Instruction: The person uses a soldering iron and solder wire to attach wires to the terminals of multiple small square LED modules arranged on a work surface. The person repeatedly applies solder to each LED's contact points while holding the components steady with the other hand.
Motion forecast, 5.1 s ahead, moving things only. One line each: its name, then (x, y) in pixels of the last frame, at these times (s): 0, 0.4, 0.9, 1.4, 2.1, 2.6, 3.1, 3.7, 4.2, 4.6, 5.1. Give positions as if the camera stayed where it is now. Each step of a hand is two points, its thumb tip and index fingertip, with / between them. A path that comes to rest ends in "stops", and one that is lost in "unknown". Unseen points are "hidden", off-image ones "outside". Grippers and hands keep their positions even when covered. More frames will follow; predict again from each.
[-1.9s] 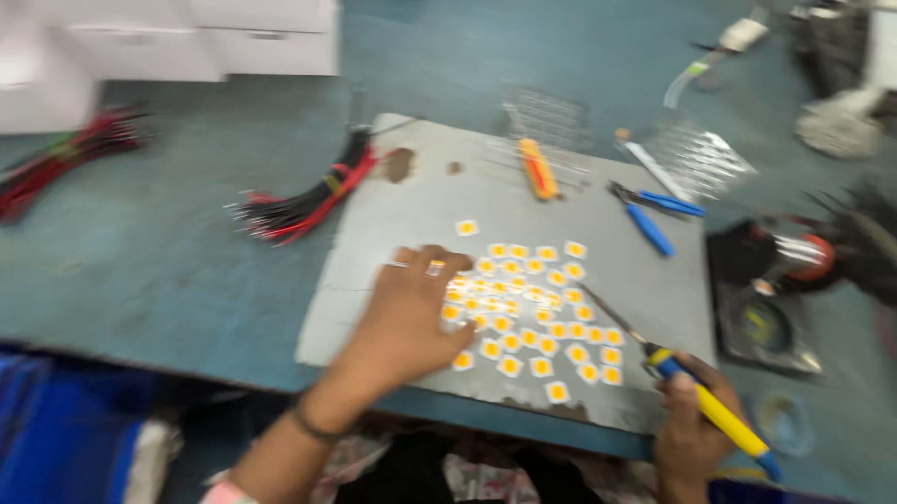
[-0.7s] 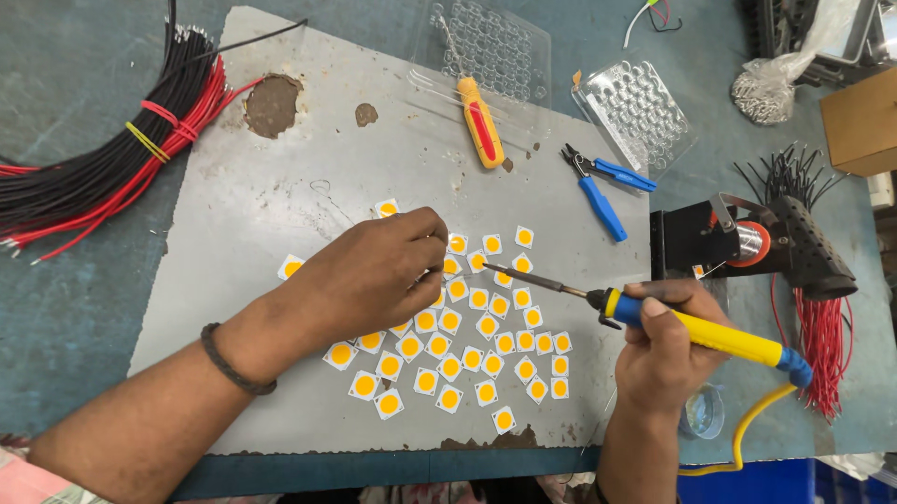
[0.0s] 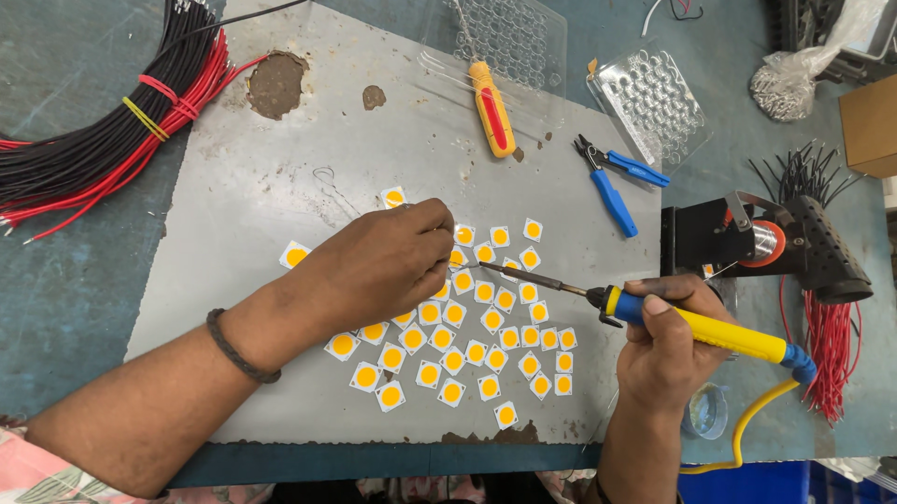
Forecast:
yellow and blue soldering iron: (642, 311) (682, 338) (673, 350) (670, 349) (682, 378) (679, 377) (684, 400) (677, 397) (708, 415) (688, 416) (699, 417)
thin piece of solder wire: (346, 206) (367, 213) (384, 226) (388, 226) (411, 246) (412, 243) (415, 246) (415, 243) (434, 279) (430, 288) (434, 288)
left hand: (443, 268)/(437, 259) (462, 282)/(454, 273) (463, 299)/(461, 290) (462, 296)/(456, 293) (473, 323)/(475, 308) (473, 321)/(479, 306) (472, 341)/(479, 320) (471, 337)/(475, 320) (489, 368)/(504, 336) (482, 377)/(481, 364) (488, 381)/(482, 361)
right hand: (656, 305)/(647, 294) (710, 343)/(689, 334) (699, 345)/(680, 341) (693, 348)/(681, 342) (712, 378)/(696, 369) (707, 377)/(691, 368) (714, 405)/(697, 392) (705, 402)/(686, 388) (738, 424)/(719, 409) (714, 418)/(699, 406) (727, 418)/(712, 406)

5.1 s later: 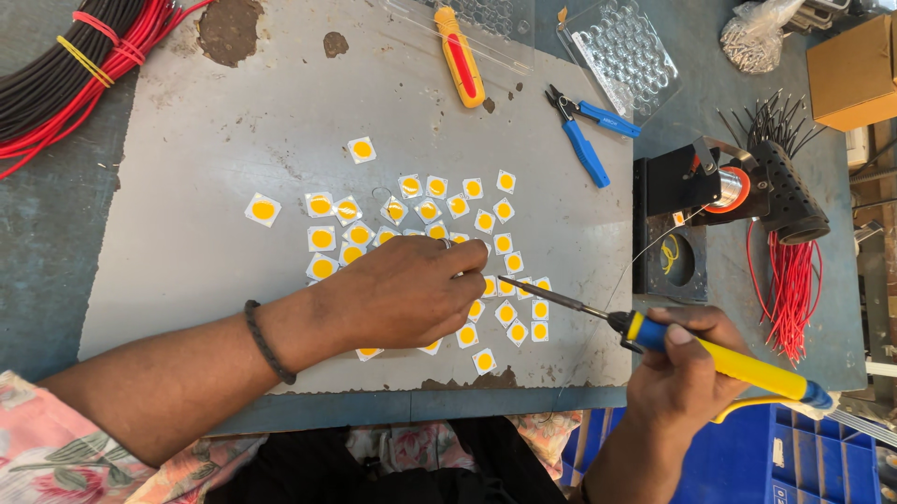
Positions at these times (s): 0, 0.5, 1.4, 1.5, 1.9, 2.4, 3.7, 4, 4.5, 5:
yellow and blue soldering iron: (659, 336) (654, 345) (656, 346) (667, 349) (650, 353) (640, 350) (657, 371) (662, 390) (656, 390) (675, 399)
thin piece of solder wire: (402, 227) (400, 224) (383, 204) (381, 203) (382, 206) (383, 206) (400, 227) (408, 240) (408, 246) (419, 267)
left hand: (459, 314)/(453, 296) (460, 314)/(458, 292) (446, 298)/(442, 287) (445, 299)/(443, 287) (435, 300)/(439, 290) (437, 296)/(438, 288) (450, 327)/(451, 316) (452, 338)/(452, 329) (451, 337)/(444, 334) (454, 365)/(464, 348)
right hand: (683, 334)/(670, 325) (677, 350)/(663, 341) (682, 347)/(667, 338) (689, 350)/(675, 338) (676, 356)/(661, 344) (664, 350)/(649, 337) (684, 375)/(664, 360) (695, 394)/(671, 375) (685, 398)/(664, 374) (707, 409)/(685, 385)

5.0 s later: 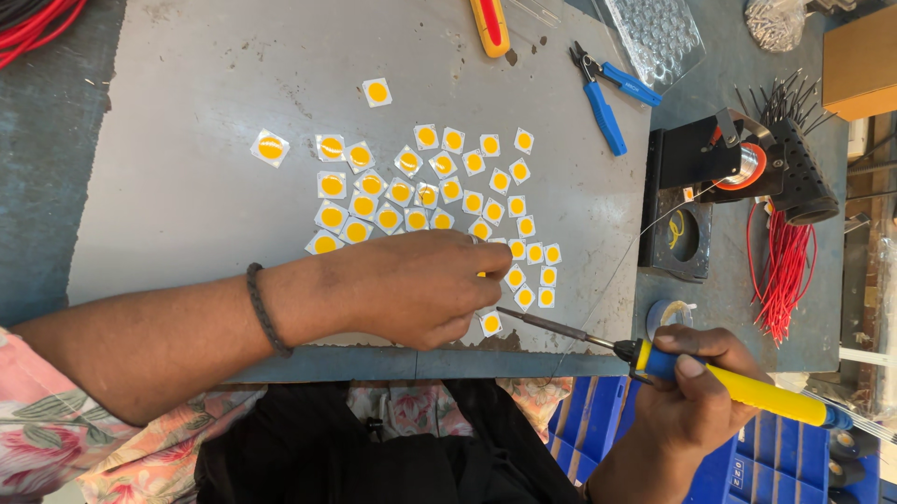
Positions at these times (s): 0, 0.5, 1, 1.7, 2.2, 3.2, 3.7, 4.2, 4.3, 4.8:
yellow and blue soldering iron: (667, 364) (655, 373) (661, 375) (669, 387) (679, 389) (637, 341) (635, 339) (636, 310) stops
thin piece of solder wire: (426, 218) (426, 219) (427, 221) (434, 240) (440, 212) (410, 183) (410, 184) (396, 161) stops
left hand: (457, 318)/(467, 303) (451, 316)/(459, 310) (457, 320)/(463, 308) (474, 334)/(474, 326) (471, 321)/(471, 307) (435, 284)/(445, 276) (437, 284)/(445, 275) (448, 259)/(451, 246) (447, 256)/(449, 244) (446, 252)/(446, 245)
right hand: (697, 373)/(678, 351) (685, 380)/(664, 356) (694, 382)/(672, 361) (698, 395)/(678, 373) (709, 395)/(687, 372) (662, 342)/(648, 327) (662, 341)/(648, 327) (662, 306)/(652, 294) stops

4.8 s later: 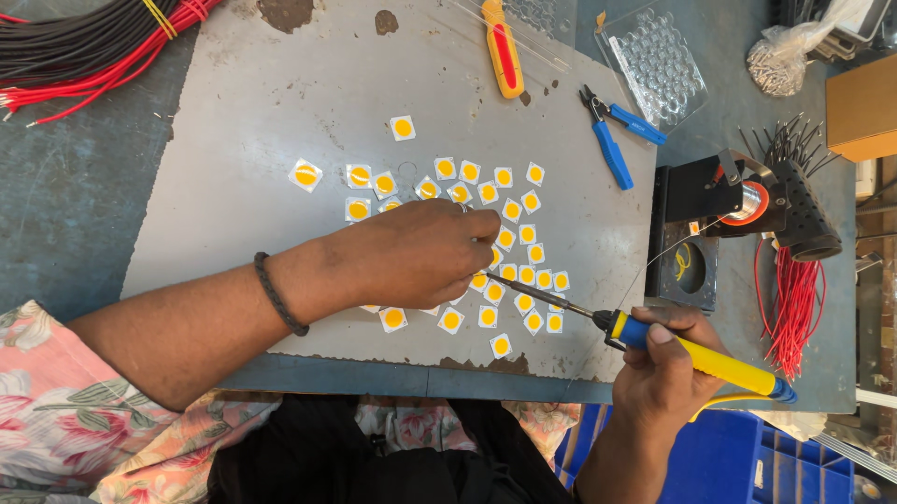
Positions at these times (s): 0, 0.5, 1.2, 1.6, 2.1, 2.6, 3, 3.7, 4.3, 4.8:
yellow and blue soldering iron: (641, 335) (640, 343) (630, 343) (626, 349) (623, 346) (639, 323) (621, 313) (626, 323) (628, 330) (619, 329)
thin piece of solder wire: (415, 190) (403, 174) (404, 173) (409, 186) (408, 184) (406, 184) (402, 180) (409, 197) (406, 186) (407, 186)
left hand: (459, 275)/(459, 270) (445, 276)/(439, 271) (445, 276)/(437, 273) (445, 287)/(439, 282) (448, 284)/(443, 278) (471, 258)/(470, 248) (458, 254)/(453, 247) (461, 279)/(459, 270) (458, 275)/(453, 264) (453, 275)/(449, 263)
right hand: (662, 333)/(653, 320) (663, 342)/(653, 330) (655, 339)/(642, 325) (651, 351)/(637, 336) (645, 344)/(632, 333) (660, 322)/(646, 309) (639, 309)/(633, 300) (644, 321)/(636, 310) (648, 328)/(638, 316) (638, 327)/(627, 315)

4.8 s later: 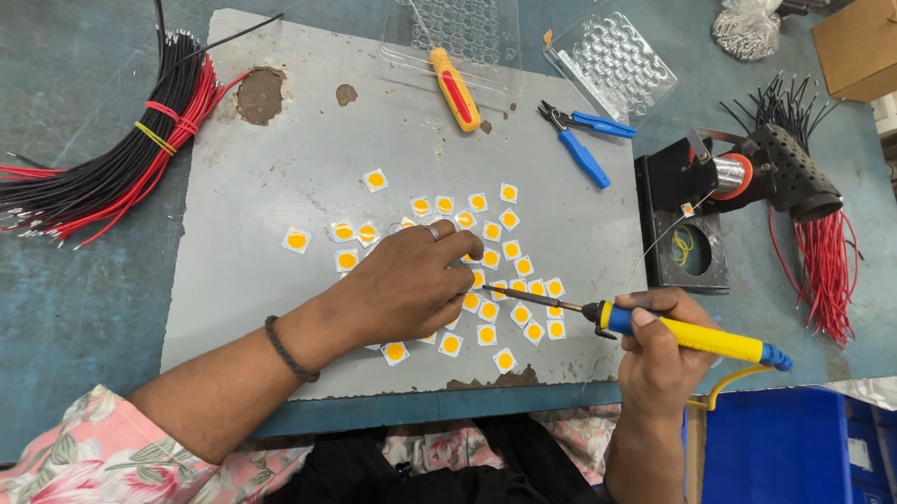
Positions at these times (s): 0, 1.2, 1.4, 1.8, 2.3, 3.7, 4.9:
yellow and blue soldering iron: (628, 322) (623, 291) (623, 292) (618, 276) (606, 272) (593, 249) (592, 255)
thin piece of solder wire: (397, 227) (398, 217) (397, 218) (384, 206) (386, 207) hidden hidden
left hand: (454, 299)/(449, 289) (454, 273)/(454, 265) (453, 272)/(453, 264) (444, 251)/(444, 245) (445, 252)/(443, 250) (432, 236)/(424, 232) (435, 244)/(433, 238)
right hand: (646, 317)/(634, 307) (640, 285)/(633, 278) (640, 285)/(634, 278) (635, 270)/(629, 262) (621, 264)/(618, 259) (603, 238)/(601, 234) (609, 248)/(604, 244)

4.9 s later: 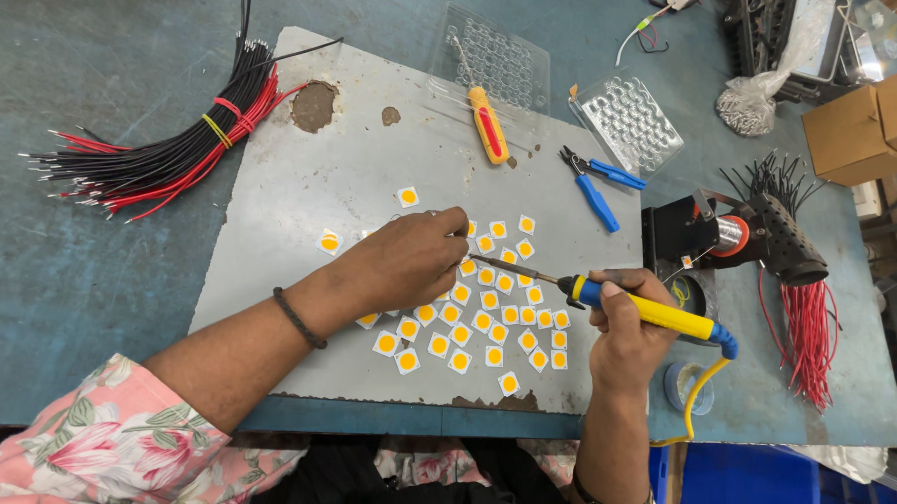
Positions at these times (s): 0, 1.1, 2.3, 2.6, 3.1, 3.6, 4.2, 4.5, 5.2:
yellow and blue soldering iron: (598, 294) (602, 291) (588, 284) (585, 280) (591, 282) (582, 278) (586, 278) (580, 277) (593, 303)
left hand: (450, 266)/(448, 260) (436, 243)/(429, 240) (425, 250)/(414, 250) (423, 255)/(413, 255) (422, 256)/(413, 250) (427, 252)/(416, 252) (427, 255)/(417, 252) (428, 262)/(417, 258) (430, 271)/(426, 266)
right hand: (615, 289)/(611, 285) (615, 284)/(610, 279) (600, 277)/(595, 272) (598, 273)/(594, 269) (604, 275)/(601, 270) (595, 270)/(594, 267) (598, 271)/(593, 266) (595, 270)/(595, 266) (608, 296)/(604, 290)

